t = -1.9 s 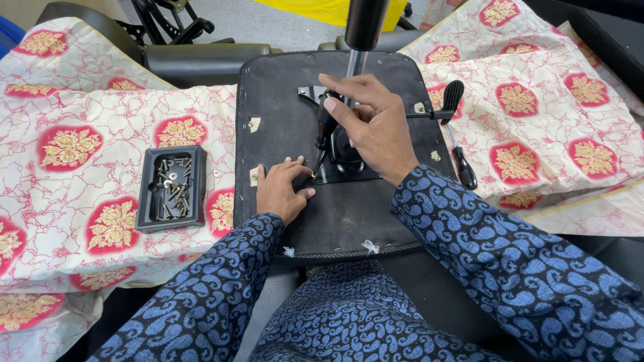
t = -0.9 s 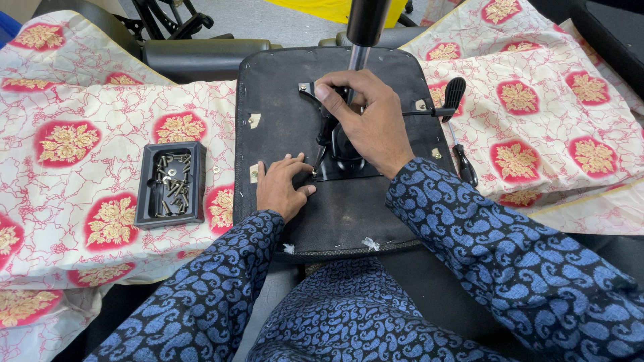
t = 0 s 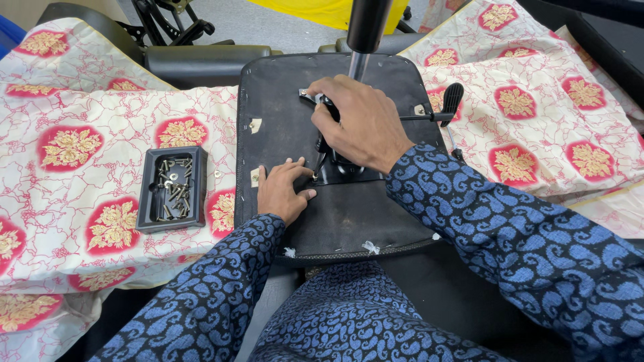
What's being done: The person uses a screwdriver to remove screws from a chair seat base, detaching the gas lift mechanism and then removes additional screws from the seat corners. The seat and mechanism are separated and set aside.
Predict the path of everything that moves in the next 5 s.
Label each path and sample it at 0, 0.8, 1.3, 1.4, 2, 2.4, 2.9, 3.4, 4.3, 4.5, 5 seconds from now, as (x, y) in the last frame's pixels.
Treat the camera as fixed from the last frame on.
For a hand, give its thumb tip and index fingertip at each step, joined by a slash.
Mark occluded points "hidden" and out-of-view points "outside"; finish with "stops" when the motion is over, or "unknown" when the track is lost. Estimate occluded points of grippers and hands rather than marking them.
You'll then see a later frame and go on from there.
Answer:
black-handled screwdriver: (323, 141) (328, 139) (341, 143) (357, 139) (503, 131) (480, 155) (472, 156) stops
left hand: (313, 194)/(311, 175) (312, 193)/(310, 175) (312, 192)/(310, 174) (312, 192)/(311, 174) (311, 192)/(310, 175) (310, 192)/(310, 175) (311, 192)/(309, 174) (309, 194)/(305, 174) (311, 192)/(300, 163) stops
right hand: (316, 106)/(312, 91) (312, 114)/(314, 96) (344, 114)/(345, 100) (371, 100)/(369, 87) (530, 149)/(511, 149) (479, 180)/(493, 183) (506, 136)/(521, 130) (321, 153)/(319, 144) (313, 180)/(311, 174) stops

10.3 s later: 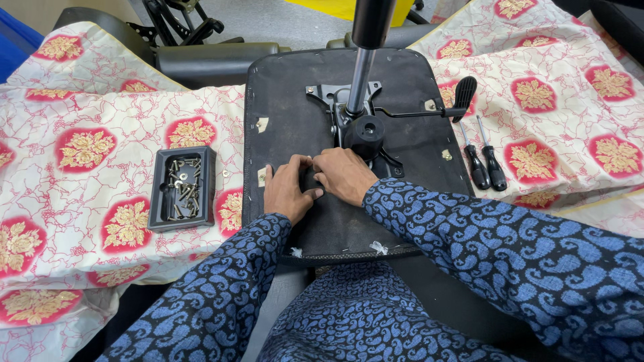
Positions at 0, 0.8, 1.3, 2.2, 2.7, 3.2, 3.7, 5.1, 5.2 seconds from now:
left hand: (320, 192)/(308, 162) (320, 192)/(308, 162) (321, 191)/(309, 161) (321, 191)/(309, 163) (321, 191)/(309, 162) (321, 191)/(309, 162) (322, 191)/(310, 162) (311, 162)/(313, 157) (300, 159)/(302, 155)
right hand: (319, 179)/(321, 174) (318, 179)/(315, 171) (320, 178)/(316, 172) (320, 181)/(318, 172) (321, 177)/(320, 170) (320, 175)/(318, 168) (322, 175)/(320, 169) (319, 152)/(320, 149) (323, 153)/(324, 149)

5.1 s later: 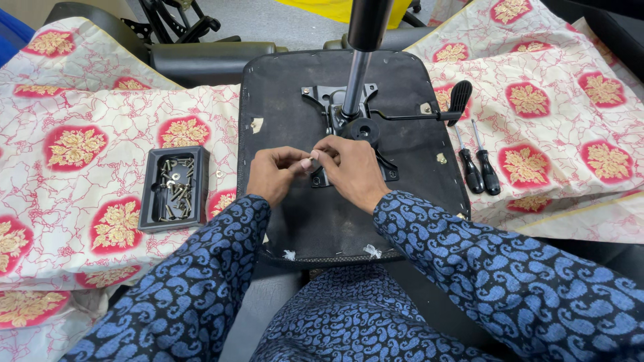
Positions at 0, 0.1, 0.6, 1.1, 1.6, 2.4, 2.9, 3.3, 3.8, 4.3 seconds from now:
black-handled screwdriver: (483, 157) (483, 157) (483, 157) (483, 157) (483, 157) (483, 157) (483, 157) (498, 155) (451, 119) (326, 97)
small metal screw: (310, 156) (301, 155) (216, 155) (173, 179) hidden hidden hidden hidden hidden hidden
left hand: (307, 162)/(309, 158) (296, 159)/(299, 155) (215, 161)/(208, 158) (172, 183)/(167, 188) (233, 162)/(219, 156) (314, 204)/(299, 153) stops
right hand: (315, 153)/(316, 150) (319, 153)/(320, 150) (328, 150)/(330, 148) (331, 149)/(331, 148) (348, 141)/(347, 139) (485, 169)/(494, 164) (484, 180)/(500, 193) (515, 182)/(518, 190) (533, 113)/(505, 120) (346, 64)/(346, 60)

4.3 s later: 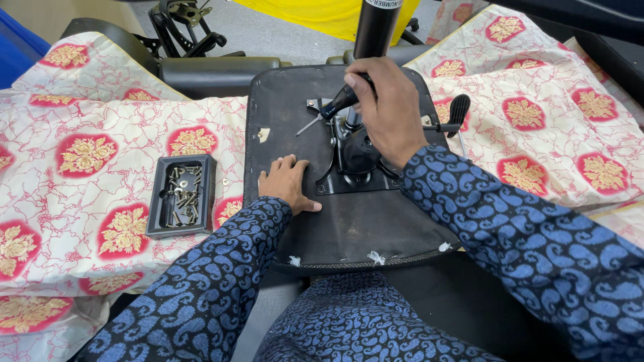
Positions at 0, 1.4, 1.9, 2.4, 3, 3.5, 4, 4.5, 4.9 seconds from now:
black-handled screwdriver: (332, 108) (313, 61) (314, 51) (312, 50) (315, 51) stops
left hand: (319, 211)/(304, 161) (315, 178)/(298, 137) (305, 164)/(311, 115) (306, 165)/(311, 122) (305, 161)/(312, 122) (310, 162)/(312, 121) (309, 161)/(311, 125) stops
right hand: (351, 76)/(351, 73) (311, 60)/(307, 26) (312, 47)/(312, 10) (306, 42)/(308, 13) (310, 31)/(311, 14) (320, 22)/(320, 5) (318, 19)/(318, 7) (319, 22)/(324, 10) (313, 19)/(319, 15)

